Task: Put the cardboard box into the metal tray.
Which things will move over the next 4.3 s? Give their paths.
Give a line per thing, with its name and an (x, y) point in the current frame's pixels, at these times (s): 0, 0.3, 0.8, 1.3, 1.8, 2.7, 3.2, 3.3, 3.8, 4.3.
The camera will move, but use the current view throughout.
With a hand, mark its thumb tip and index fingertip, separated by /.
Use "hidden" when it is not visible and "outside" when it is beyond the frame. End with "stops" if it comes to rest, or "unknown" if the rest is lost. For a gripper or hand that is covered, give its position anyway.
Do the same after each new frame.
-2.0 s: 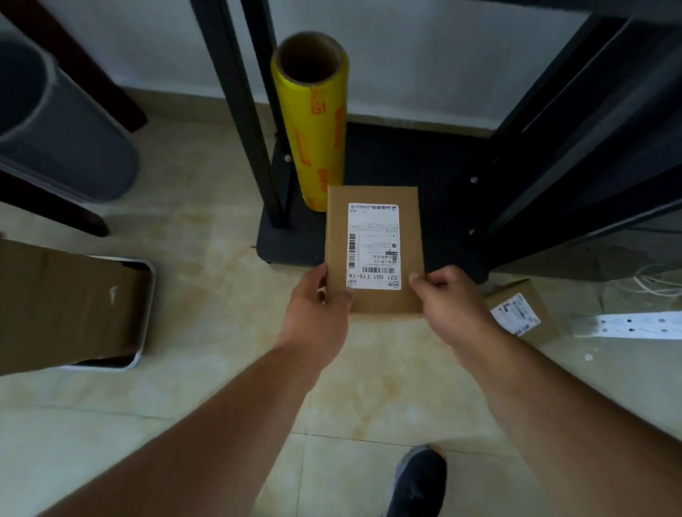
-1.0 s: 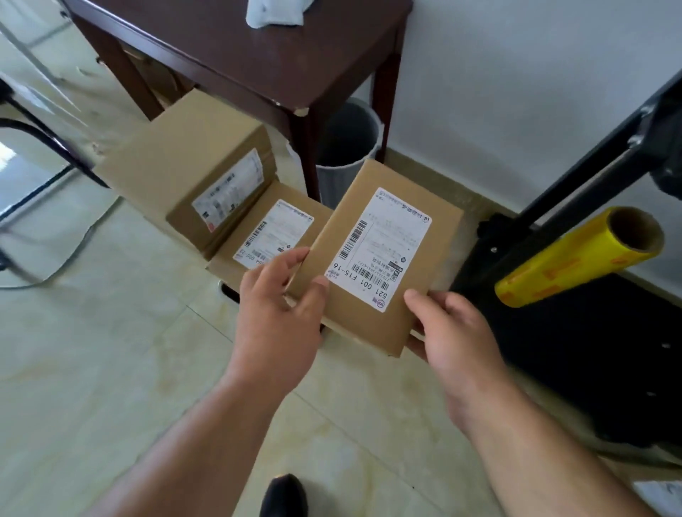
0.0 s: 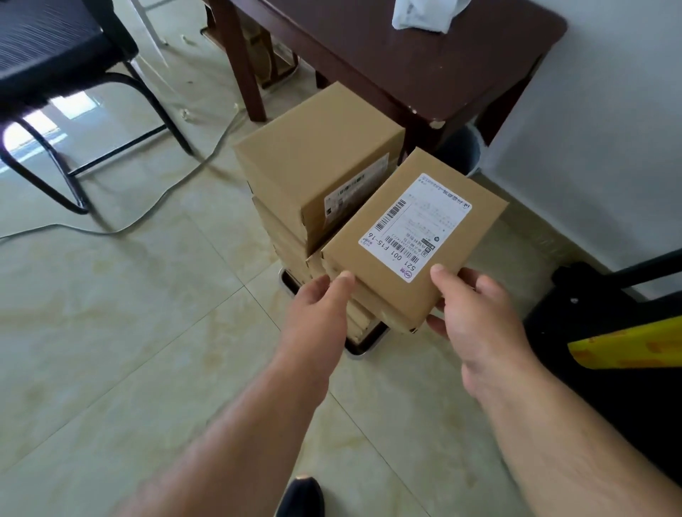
brown cardboard box with white label: (413, 237) (396, 226) (386, 226) (392, 241) stops
brown cardboard box with white label: outside outside outside outside outside outside outside outside (627, 488) (594, 403)
left hand: (348, 275)/(340, 275) (364, 249)/(342, 257) (343, 249)/(328, 261) (392, 346)/(387, 351) (660, 502)/(599, 463) outside outside outside outside/(628, 496) (594, 445)/(585, 411)
right hand: (433, 266)/(431, 268) (414, 258)/(424, 259) (404, 260)/(410, 261) (477, 317)/(464, 325) outside outside outside outside outside outside

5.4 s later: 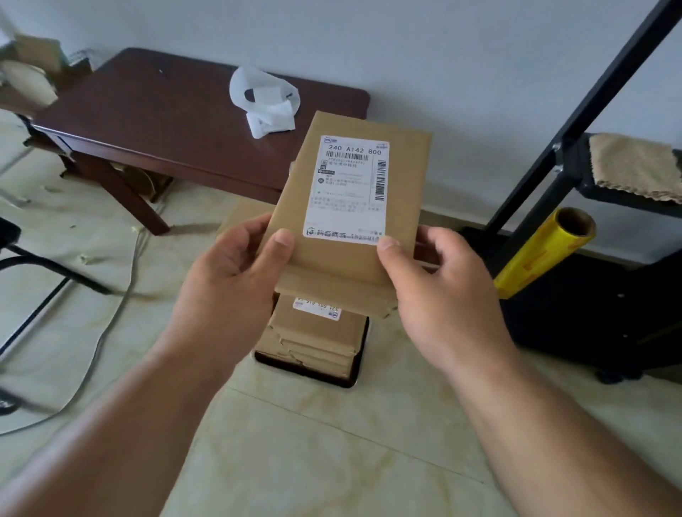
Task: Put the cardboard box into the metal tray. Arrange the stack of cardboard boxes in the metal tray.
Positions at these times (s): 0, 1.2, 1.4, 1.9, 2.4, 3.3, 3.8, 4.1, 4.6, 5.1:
brown cardboard box with white label: (320, 314) (320, 314) (320, 314) (320, 314) (320, 314) (337, 315) (340, 303) stops
brown cardboard box with white label: (347, 208) (282, 236) (291, 239) stops
left hand: (281, 231)/(292, 216) (193, 254)/(201, 251) (172, 272)/(181, 266) (145, 303)/(155, 304) (162, 278)/(188, 273) (186, 290)/(228, 274) (197, 306)/(236, 289) (199, 307)/(233, 295) (230, 317)/(258, 325) (226, 342)/(244, 325)
right hand: (390, 234)/(395, 228) (316, 255)/(332, 256) (345, 277)/(352, 277) (388, 318)/(377, 330) (373, 320)/(343, 319) (325, 367)/(331, 322) (324, 371)/(338, 328) (332, 367)/(335, 333) (355, 353)/(338, 346) (354, 376)/(362, 355)

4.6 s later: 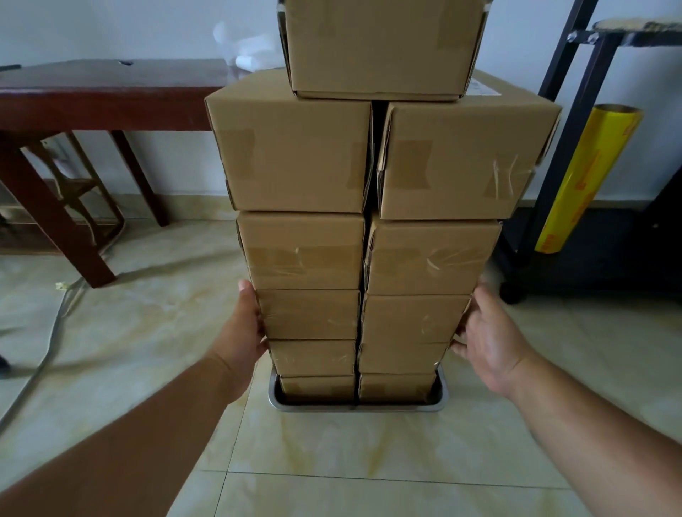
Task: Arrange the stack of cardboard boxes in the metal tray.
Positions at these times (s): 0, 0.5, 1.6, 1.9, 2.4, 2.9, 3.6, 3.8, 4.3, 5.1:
brown cardboard box with white label: (465, 149) (465, 149) (465, 149) (465, 149) (465, 149) (465, 149) (465, 149) (465, 149) (451, 135) (446, 136)
left hand: (249, 279)/(294, 290) (249, 318)/(262, 318) (296, 397)/(276, 368) (299, 389)/(275, 366) (302, 383)/(276, 357) (279, 357)/(251, 324) (236, 191)/(271, 209) (240, 198)/(287, 205) (230, 140)/(277, 144) (275, 191)/(268, 163)
right hand: (466, 279)/(434, 282) (483, 310)/(456, 313) (415, 388)/(431, 366) (415, 376)/(428, 355) (415, 366)/(436, 343) (419, 353)/(445, 323) (479, 201)/(451, 203) (480, 199)/(459, 196) (512, 153)/(477, 145) (465, 196)/(461, 171)

